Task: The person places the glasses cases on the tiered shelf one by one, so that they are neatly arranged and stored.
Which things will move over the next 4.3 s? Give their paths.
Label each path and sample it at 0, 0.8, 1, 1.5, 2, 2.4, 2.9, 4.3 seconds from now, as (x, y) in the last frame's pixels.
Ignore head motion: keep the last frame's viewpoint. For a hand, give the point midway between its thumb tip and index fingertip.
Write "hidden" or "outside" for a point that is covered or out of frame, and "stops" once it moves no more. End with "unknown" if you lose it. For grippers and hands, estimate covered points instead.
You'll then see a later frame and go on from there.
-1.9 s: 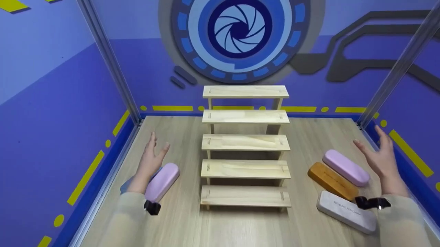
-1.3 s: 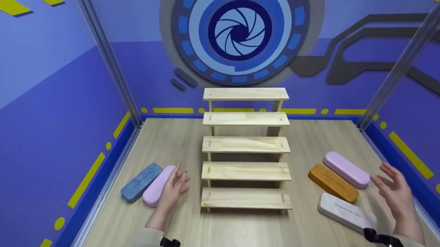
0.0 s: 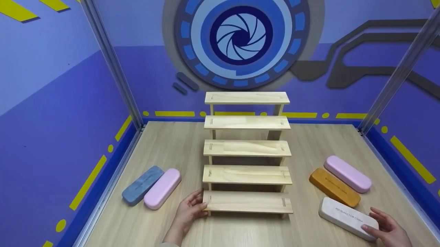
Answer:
white glasses case: (348, 218) (348, 217) (348, 217) (348, 215) (349, 210) (351, 200) (349, 178) (301, 102)
right hand: (366, 217) (360, 226) (361, 224) (362, 217) (364, 213) (367, 206) (366, 185) (318, 106)

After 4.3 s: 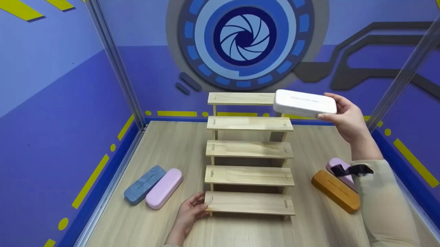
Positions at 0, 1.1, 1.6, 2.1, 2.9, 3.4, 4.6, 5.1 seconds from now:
white glasses case: (305, 104) (257, 91) (255, 93) stops
right hand: (322, 108) (274, 91) (272, 94) (273, 93) (274, 94) (278, 96) (315, 121) (338, 143)

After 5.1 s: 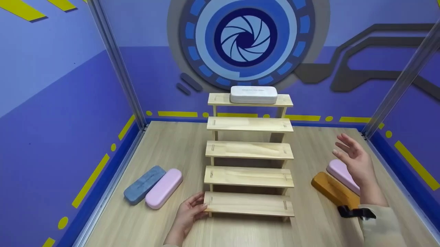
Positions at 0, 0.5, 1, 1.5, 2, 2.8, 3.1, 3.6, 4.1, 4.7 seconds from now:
orange glasses case: (336, 192) (336, 192) (336, 192) (336, 192) (337, 192) (339, 192) (340, 192) (343, 186) (345, 174) (342, 154)
right hand: (337, 145) (355, 168) (358, 187) (353, 197) (352, 202) (354, 201) (355, 201) (357, 194) (359, 183) (359, 164)

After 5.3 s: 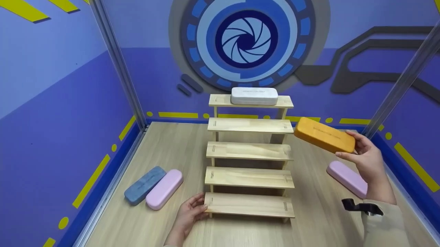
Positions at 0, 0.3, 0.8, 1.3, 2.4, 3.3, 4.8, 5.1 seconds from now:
orange glasses case: (324, 136) (310, 128) (284, 121) (263, 119) (254, 121) stops
right hand: (341, 144) (326, 136) (300, 126) (280, 122) (270, 123) (272, 123) (316, 140) (331, 146)

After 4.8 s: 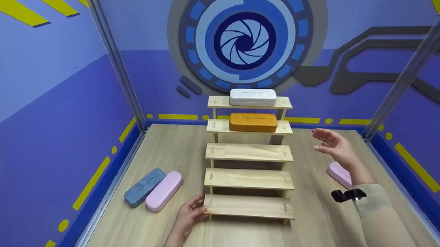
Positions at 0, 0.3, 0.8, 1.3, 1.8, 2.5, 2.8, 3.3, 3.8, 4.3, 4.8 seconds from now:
pink glasses case: (340, 174) (340, 174) (340, 174) (340, 174) (340, 174) (351, 178) (351, 178) (353, 178) (356, 178) (357, 173) (356, 165)
right hand: (315, 141) (330, 146) (353, 159) (365, 169) (369, 183) (364, 189) (363, 189) (366, 187) (368, 187) (370, 183) (368, 175)

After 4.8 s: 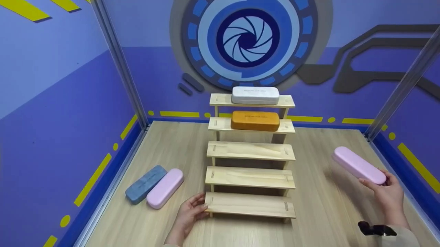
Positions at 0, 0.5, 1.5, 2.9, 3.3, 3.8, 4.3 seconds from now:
pink glasses case: (360, 165) (356, 159) (321, 152) (262, 146) (256, 146) stops
right hand: (371, 175) (368, 168) (335, 159) (276, 149) (270, 149) stops

